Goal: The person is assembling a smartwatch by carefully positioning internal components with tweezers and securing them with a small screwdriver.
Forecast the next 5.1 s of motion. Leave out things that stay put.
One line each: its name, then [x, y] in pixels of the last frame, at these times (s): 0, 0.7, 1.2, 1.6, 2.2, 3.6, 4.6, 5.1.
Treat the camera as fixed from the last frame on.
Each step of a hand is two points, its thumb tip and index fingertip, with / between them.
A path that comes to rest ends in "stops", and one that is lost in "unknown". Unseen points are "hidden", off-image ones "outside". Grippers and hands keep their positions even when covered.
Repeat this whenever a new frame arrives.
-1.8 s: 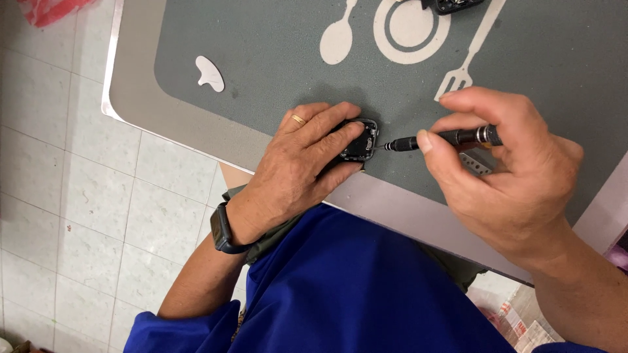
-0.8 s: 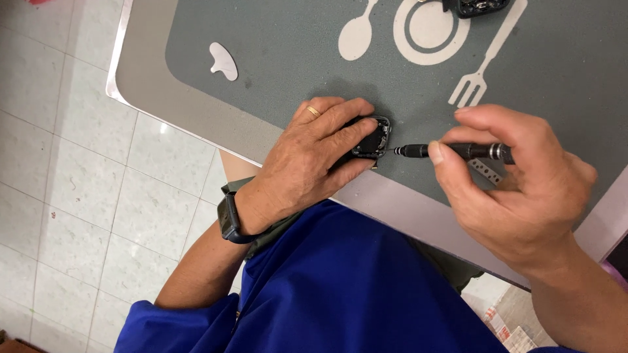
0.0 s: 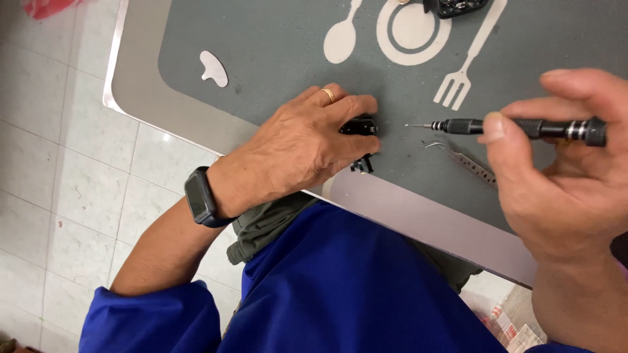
black precision screwdriver: [515, 128] [471, 144] [442, 144] [449, 141] [454, 145] [420, 152] [405, 162] [401, 159]
open black smartwatch body with flex cables: [359, 133] [355, 135] [353, 137] [353, 136] [350, 134] [340, 137] [338, 144] [337, 146]
left hand: [364, 138]/[373, 145] [365, 148]/[365, 145] [361, 148]/[357, 141] [358, 148]/[356, 138] [343, 146]/[344, 124] [352, 151]/[354, 145] [348, 167]/[348, 134] [349, 165]/[347, 132]
right hand: [494, 114]/[552, 83] [452, 125]/[498, 101] [427, 126]/[457, 106] [437, 120]/[475, 102] [442, 121]/[482, 106] [410, 132]/[435, 118] [395, 146]/[414, 139] [394, 143]/[411, 137]

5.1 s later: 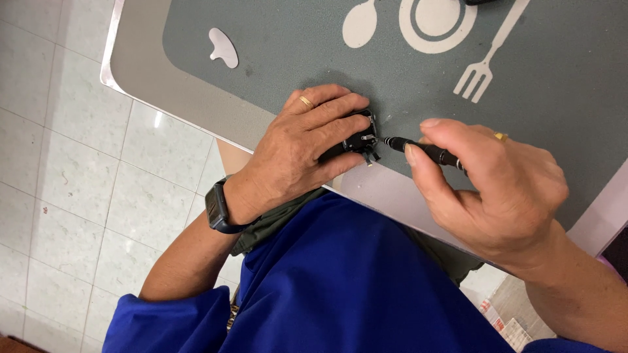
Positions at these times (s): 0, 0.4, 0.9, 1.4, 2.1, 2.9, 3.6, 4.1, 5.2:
black precision screwdriver: [425, 151] [423, 152] [415, 151] [411, 149] [420, 141] [413, 145] [405, 142] [426, 131] [451, 123]
left hand: [366, 157]/[366, 121] [367, 156]/[365, 123] [366, 154]/[363, 126] [364, 155]/[362, 127] [364, 154]/[360, 126] [365, 155]/[364, 136] [364, 155]/[365, 137] [365, 154]/[367, 122] [366, 149]/[372, 126]
right hand: [417, 135]/[438, 128] [415, 136]/[433, 129] [408, 137]/[422, 129] [409, 134]/[416, 122] [411, 125]/[419, 113] [407, 130]/[417, 119] [392, 141]/[405, 111] [417, 117]/[425, 103] [436, 101]/[456, 79]

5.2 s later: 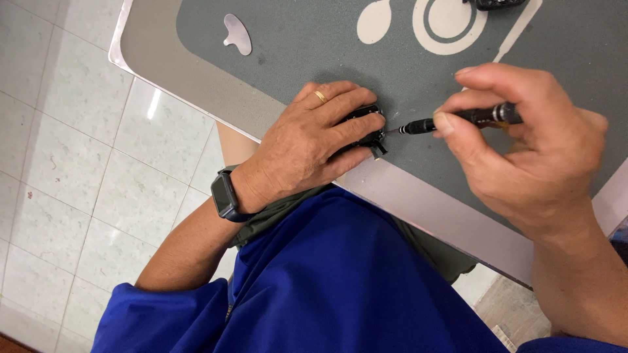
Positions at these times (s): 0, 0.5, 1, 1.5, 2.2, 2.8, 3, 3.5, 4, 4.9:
black precision screwdriver: [459, 120] [479, 99] [489, 95] [475, 111] [445, 119] [471, 107] [502, 86] [526, 85] [533, 83] [539, 81]
open black smartwatch body with flex cables: [365, 131] [362, 123] [366, 121] [365, 117] [357, 117] [356, 114] [361, 117] stops
left hand: [373, 143]/[380, 120] [376, 147]/[375, 127] [379, 135]/[376, 127] [373, 125]/[370, 131] [365, 133]/[366, 127] [363, 126]/[363, 121] [364, 121]/[364, 107] [412, 114]/[414, 100] [410, 119]/[424, 99] [414, 108]/[427, 99]
right hand: [445, 98]/[468, 77] [475, 78]/[499, 42] [488, 77]/[517, 40] [464, 96]/[499, 59] [433, 107]/[465, 73] [465, 93]/[504, 53] [515, 63]/[549, 24] [544, 63]/[589, 18] [549, 60]/[598, 13] [560, 55]/[618, 14]

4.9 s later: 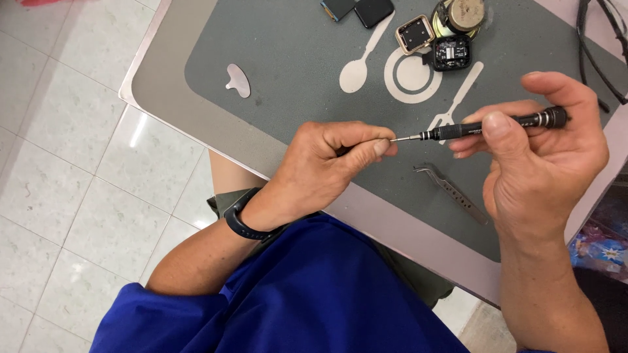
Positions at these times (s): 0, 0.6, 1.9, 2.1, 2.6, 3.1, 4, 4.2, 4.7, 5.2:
black precision screwdriver: [479, 127] [481, 125] [482, 126] [482, 124] [479, 122] [480, 116] [483, 117] [484, 117] [487, 118] [489, 119]
left hand: [385, 145]/[395, 138] [385, 143]/[397, 132] [386, 146]/[401, 137] [386, 145]/[402, 136] [386, 133]/[398, 120] [389, 122]/[405, 117] [388, 124]/[403, 115] stops
right hand: [491, 109]/[527, 82] [492, 107]/[529, 78] [495, 107]/[534, 76] [495, 110]/[532, 78] [489, 109]/[525, 85] [493, 106]/[528, 79] [496, 106]/[534, 81] [497, 105]/[536, 81] [500, 105]/[540, 82] [502, 107]/[542, 85]

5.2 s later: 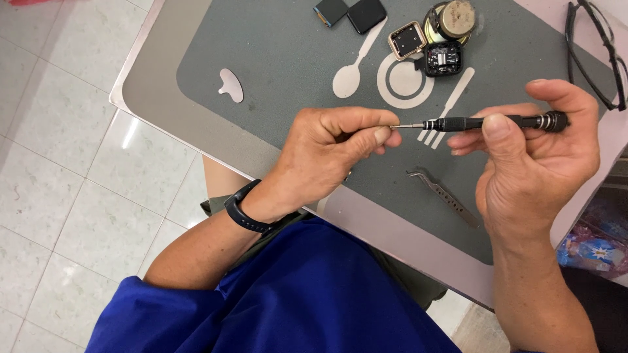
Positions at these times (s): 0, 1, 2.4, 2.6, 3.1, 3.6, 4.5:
left hand: [385, 133]/[398, 119] [383, 133]/[398, 122] [379, 104]/[398, 112] [381, 105]/[398, 113] [390, 123]/[394, 126] [380, 126]/[394, 118] [383, 114]/[396, 121]
right hand: [494, 112]/[533, 90] [495, 112]/[532, 91] [485, 106]/[519, 92] [484, 105]/[518, 92] [481, 118]/[513, 103] [480, 108]/[507, 94] [465, 130]/[512, 115]

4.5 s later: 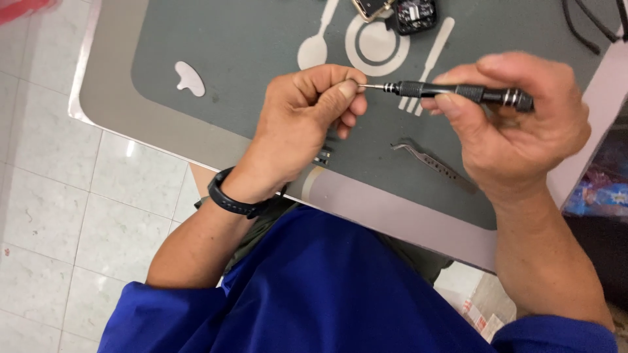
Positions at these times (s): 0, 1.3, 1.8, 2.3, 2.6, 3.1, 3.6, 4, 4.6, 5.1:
black precision screwdriver: [451, 92] [469, 68] [469, 75] [473, 81] [471, 81] [474, 91] [484, 96] [483, 99] [467, 104] [476, 97]
left hand: [352, 84]/[367, 90] [357, 90]/[375, 91] [360, 97]/[375, 95] [363, 103]/[378, 103] [362, 104]/[378, 102] [367, 118]/[380, 116] [372, 127]/[386, 120] [372, 132]/[386, 134] [373, 127]/[386, 135] [359, 114]/[377, 117]
right hand: [441, 89]/[490, 63] [482, 60]/[519, 13] [476, 68]/[513, 22] [490, 59]/[513, 36] [487, 64]/[514, 36] [485, 71]/[511, 41] [476, 96]/[526, 36] [475, 100]/[510, 67] [474, 88]/[480, 103] [499, 87]/[497, 83]

